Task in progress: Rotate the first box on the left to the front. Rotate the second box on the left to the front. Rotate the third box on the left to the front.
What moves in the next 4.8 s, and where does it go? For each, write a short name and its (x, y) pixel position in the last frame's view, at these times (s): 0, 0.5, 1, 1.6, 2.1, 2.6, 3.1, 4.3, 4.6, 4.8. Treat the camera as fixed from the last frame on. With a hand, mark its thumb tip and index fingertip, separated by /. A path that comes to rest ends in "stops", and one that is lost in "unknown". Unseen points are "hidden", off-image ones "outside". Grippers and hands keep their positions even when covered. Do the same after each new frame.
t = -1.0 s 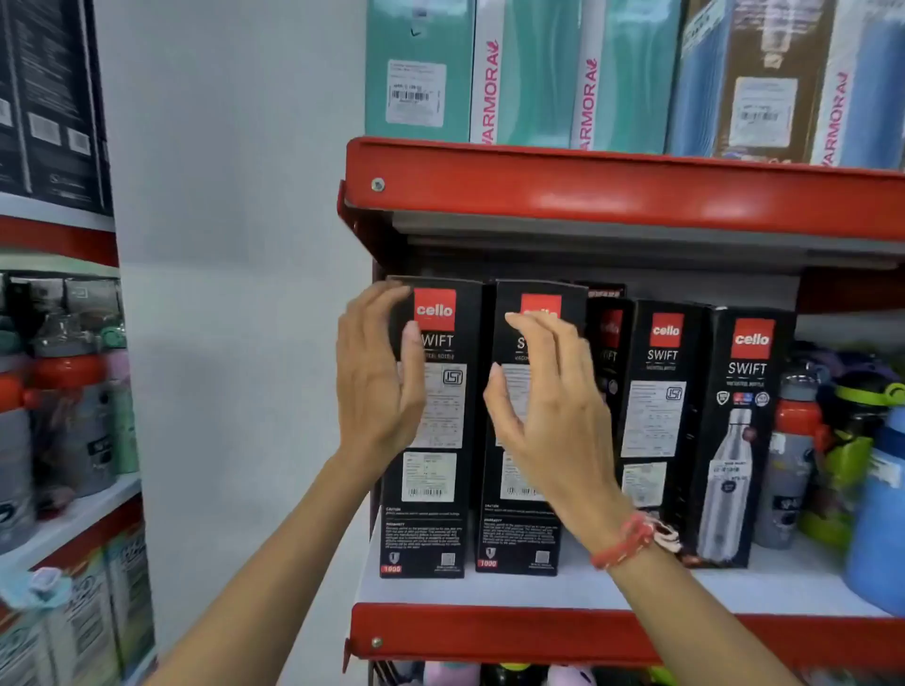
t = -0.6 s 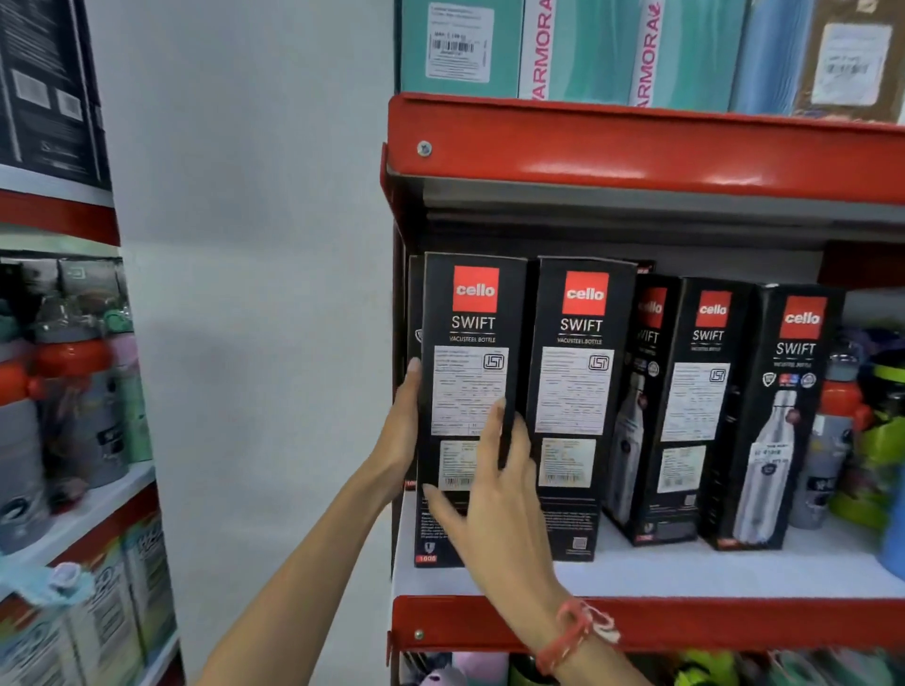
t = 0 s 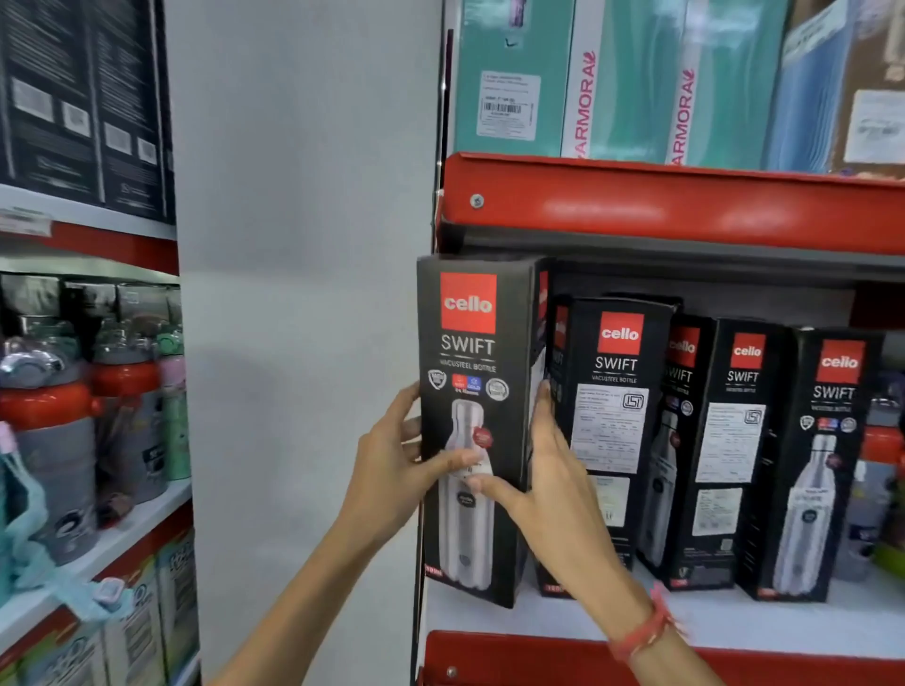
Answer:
black Cello Swift bottle box: (477, 429) (492, 436) stops
black Cello Swift bottle box: (605, 446) (605, 446) (606, 448) (633, 465) (607, 427) (598, 441) (609, 436) stops
left hand: (480, 455)/(446, 384) (496, 453)/(452, 390) (494, 446)/(453, 389) (628, 493)/(581, 421) (607, 439)/(568, 372) (580, 452)/(556, 388) (671, 474)/(659, 426) (699, 471)/(659, 401) (683, 472)/(662, 410) (625, 446)/(624, 418)
right hand: (463, 472)/(537, 372) (496, 464)/(544, 398) (541, 459)/(637, 388) (662, 503)/(696, 377) (632, 444)/(670, 341) (699, 420)/(748, 373) (683, 456)/(757, 390) (715, 448)/(747, 370) (732, 441)/(776, 369) (709, 419)/(721, 382)

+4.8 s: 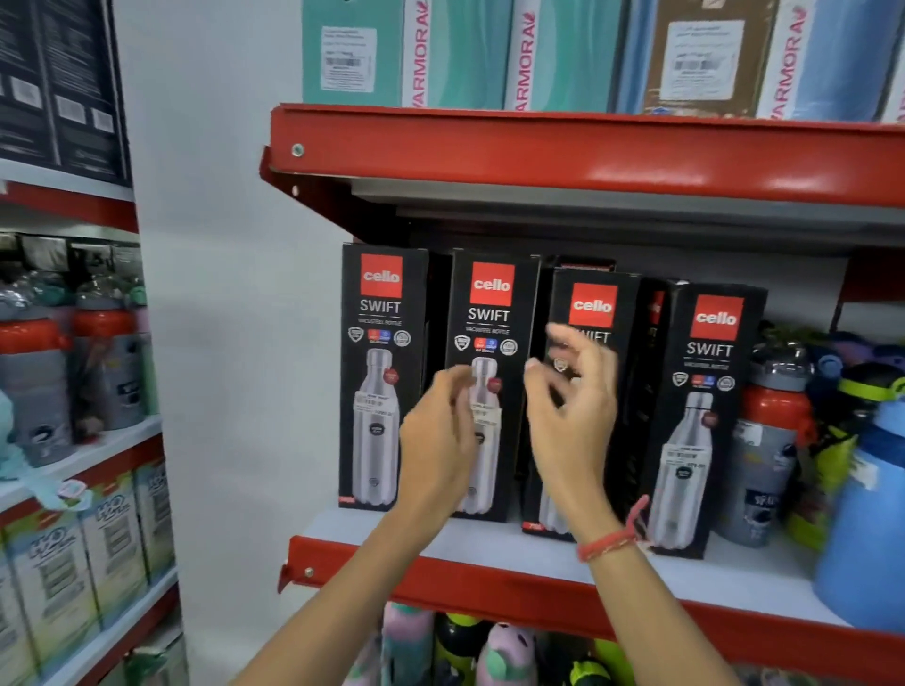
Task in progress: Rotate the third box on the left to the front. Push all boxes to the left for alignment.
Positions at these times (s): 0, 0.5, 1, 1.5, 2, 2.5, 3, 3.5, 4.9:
black Cello Swift bottle box: (379, 379) (377, 378) (354, 388) stops
black Cello Swift bottle box: (486, 385) (486, 385) (486, 385) (486, 385) (479, 383) (476, 392) (474, 393) (472, 401) (472, 401)
left hand: (462, 387)/(470, 363) (314, 429)/(333, 402) (247, 458)/(310, 423) (269, 471)/(296, 424) (440, 448)/(433, 442) (443, 466)/(420, 464) (385, 484)/(418, 496) (574, 513)/(551, 477) (708, 472)/(654, 447)
right hand: (532, 363)/(545, 327) (371, 425)/(418, 399) (353, 471)/(398, 426) (413, 463)/(441, 426) (489, 451)/(518, 446) (490, 484)/(510, 467) (512, 505)/(512, 488) (604, 477)/(616, 463) (736, 475)/(740, 445)

